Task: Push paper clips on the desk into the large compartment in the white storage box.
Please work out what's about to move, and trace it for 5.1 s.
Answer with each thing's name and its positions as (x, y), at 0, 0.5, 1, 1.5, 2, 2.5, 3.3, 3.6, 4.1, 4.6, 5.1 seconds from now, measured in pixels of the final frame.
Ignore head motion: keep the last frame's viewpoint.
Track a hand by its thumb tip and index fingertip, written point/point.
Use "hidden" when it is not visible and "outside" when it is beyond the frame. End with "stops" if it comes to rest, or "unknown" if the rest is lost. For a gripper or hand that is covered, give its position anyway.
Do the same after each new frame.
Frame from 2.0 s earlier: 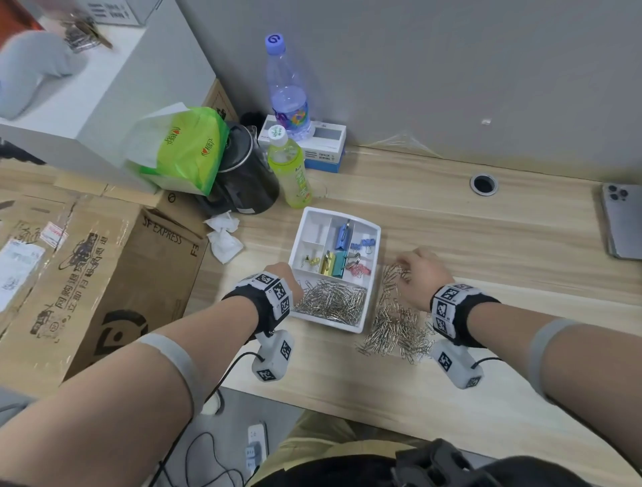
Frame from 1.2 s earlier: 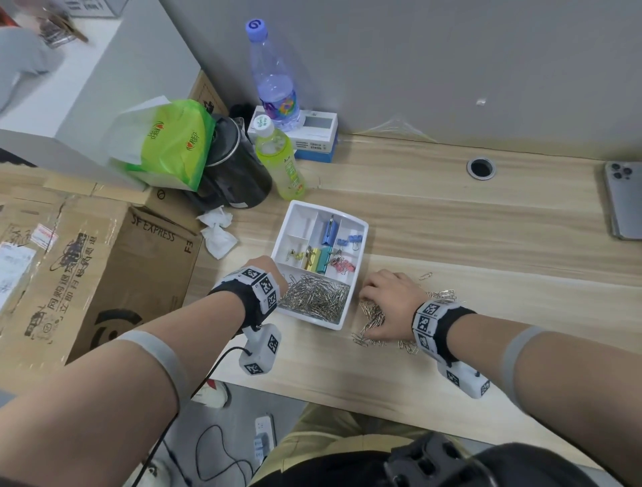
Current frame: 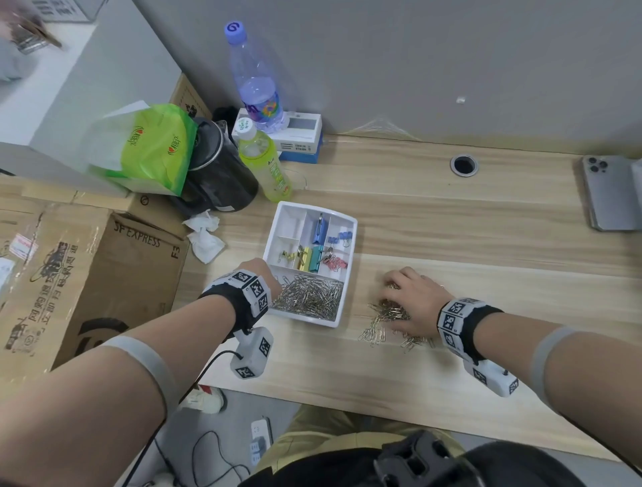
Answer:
bunch of silver paper clips: (393, 320) (389, 323) (399, 330) (393, 329) (393, 329) (406, 319) (388, 322) (395, 327) (373, 334) stops
left hand: (272, 285)/(265, 286) (270, 283)/(270, 286) (275, 284)/(272, 286) (282, 281)/(275, 286) (280, 283)/(273, 286) (280, 283)/(273, 286) (279, 288)/(276, 292) stops
right hand: (385, 328)/(378, 297) (384, 330)/(368, 303) (402, 312)/(393, 316) (357, 295)/(351, 295) (371, 292)/(364, 264) (411, 343)/(398, 289) (398, 317)/(391, 310) (400, 312)/(394, 308) (354, 296)/(353, 293) (331, 293)/(318, 287) (450, 292)/(441, 274)

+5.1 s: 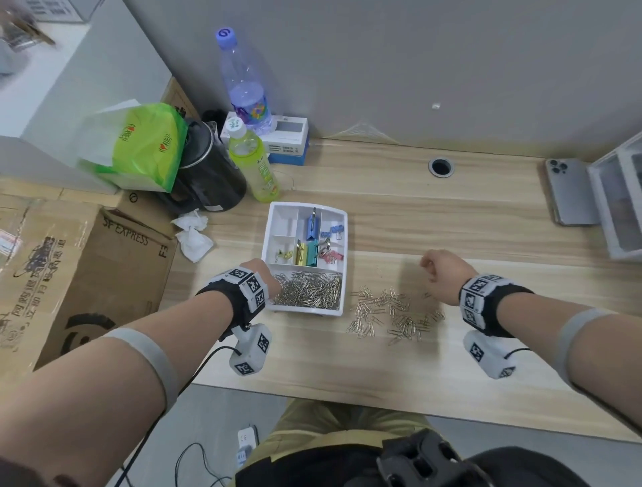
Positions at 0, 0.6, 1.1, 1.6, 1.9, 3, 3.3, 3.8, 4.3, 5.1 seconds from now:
bunch of silver paper clips: (391, 314) (391, 314) (383, 314) (380, 315) (376, 311) (359, 315) (366, 318) (372, 315) (319, 291) (372, 319)
right hand: (431, 283)/(422, 268) (414, 304)/(408, 293) (409, 321)/(402, 307) (406, 351)/(390, 290) (383, 327)/(380, 286) (352, 317)/(350, 308) (359, 313)/(362, 312) (364, 297)/(360, 297) (322, 287)/(310, 279) (378, 340)/(362, 296)

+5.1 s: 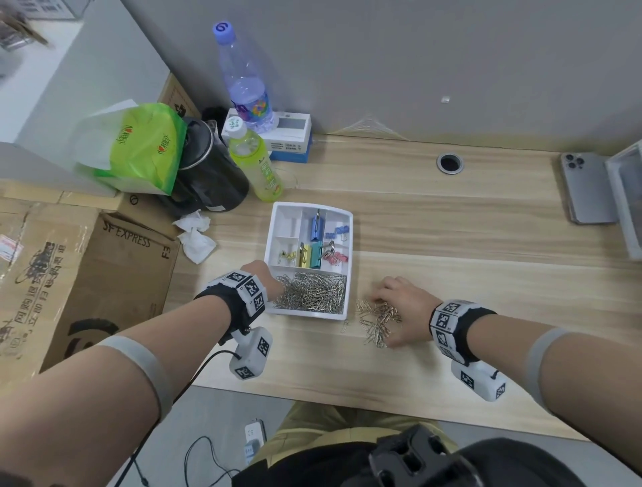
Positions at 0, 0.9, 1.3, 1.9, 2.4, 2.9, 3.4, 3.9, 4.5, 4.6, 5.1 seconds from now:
bunch of silver paper clips: (378, 321) (370, 318) (367, 317) (349, 289) (370, 321) (370, 321) (369, 317) (366, 313) (361, 315) (366, 313) (353, 284)
right hand: (384, 344)/(368, 298) (367, 332)/(366, 312) (373, 317)/(369, 315) (347, 293)/(343, 289) (340, 283)/(330, 275) (401, 335)/(387, 303) (381, 344)/(371, 289) (359, 330)/(358, 301) (368, 315)/(364, 313) (372, 313)/(367, 313) (347, 290)/(343, 291)

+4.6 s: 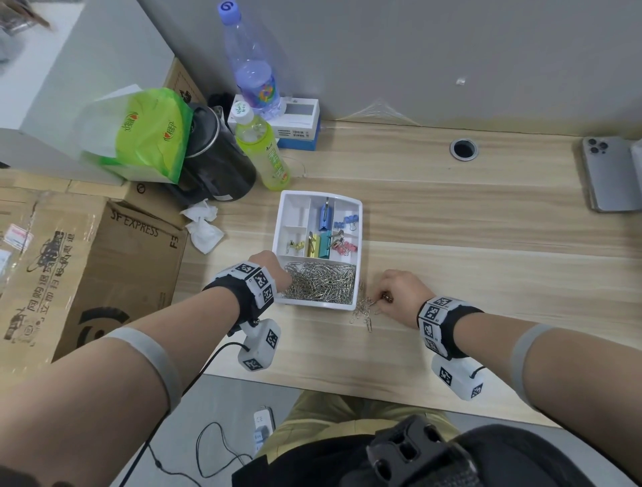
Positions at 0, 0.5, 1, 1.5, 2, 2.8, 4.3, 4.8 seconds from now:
bunch of silver paper clips: (375, 303) (362, 274) (374, 310) (365, 305) (361, 306) (350, 273) (367, 310) (368, 308)
right hand: (382, 303)/(376, 304) (357, 280)/(352, 281) (368, 274)/(360, 265) (364, 329)/(355, 284) (354, 315)/(352, 303) (346, 278)/(341, 277) (371, 305)/(364, 304) (371, 296)/(364, 301)

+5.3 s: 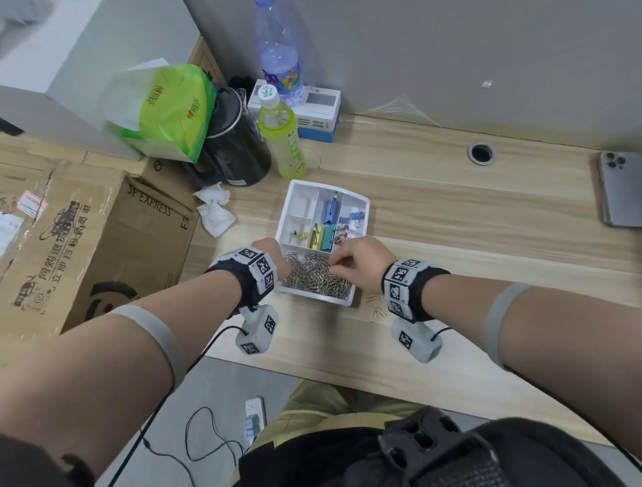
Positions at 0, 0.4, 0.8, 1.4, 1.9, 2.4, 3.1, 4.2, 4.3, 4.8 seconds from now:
bunch of silver paper clips: (330, 266) (380, 304) (380, 304) (380, 304) (378, 304) (379, 303) (374, 305) (324, 268) (369, 308) (352, 304)
right hand: (331, 270)/(329, 264) (422, 303)/(414, 303) (406, 298)/(404, 298) (417, 307)/(413, 306) (398, 297)/(395, 299) (384, 313)/(382, 296) (390, 300)/(386, 303) (322, 269)/(324, 266) (338, 264)/(339, 263) (349, 307)/(359, 299)

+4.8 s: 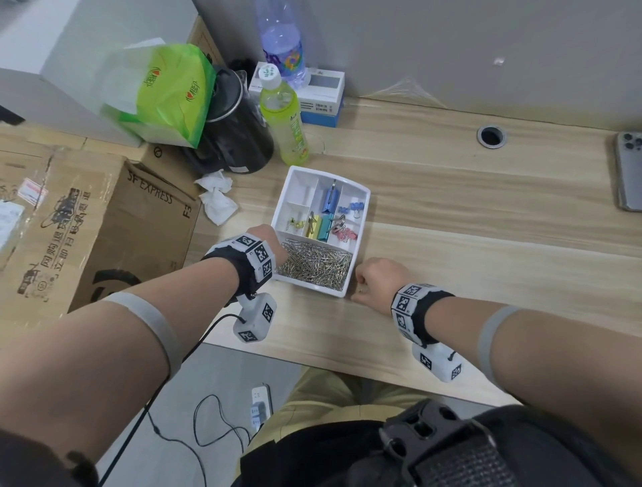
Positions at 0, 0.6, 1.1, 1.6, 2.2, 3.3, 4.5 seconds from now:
white compartment storage box: (319, 231) (319, 231) (319, 231) (319, 231) (330, 228) (427, 201) (441, 121)
bunch of silver paper clips: (357, 292) (378, 296) (373, 298) (366, 297) (324, 260) (402, 226) (406, 126)
left hand: (279, 251)/(271, 253) (278, 252)/(271, 254) (278, 252)/(272, 254) (277, 252)/(272, 254) (289, 247)/(281, 250) (367, 201)/(346, 212) (378, 133)/(376, 130)
right hand: (354, 295)/(364, 287) (385, 292)/(370, 295) (374, 308)/(363, 294) (378, 299)/(363, 300) (362, 258)/(350, 249) (487, 210)/(497, 196) (486, 152)/(487, 169)

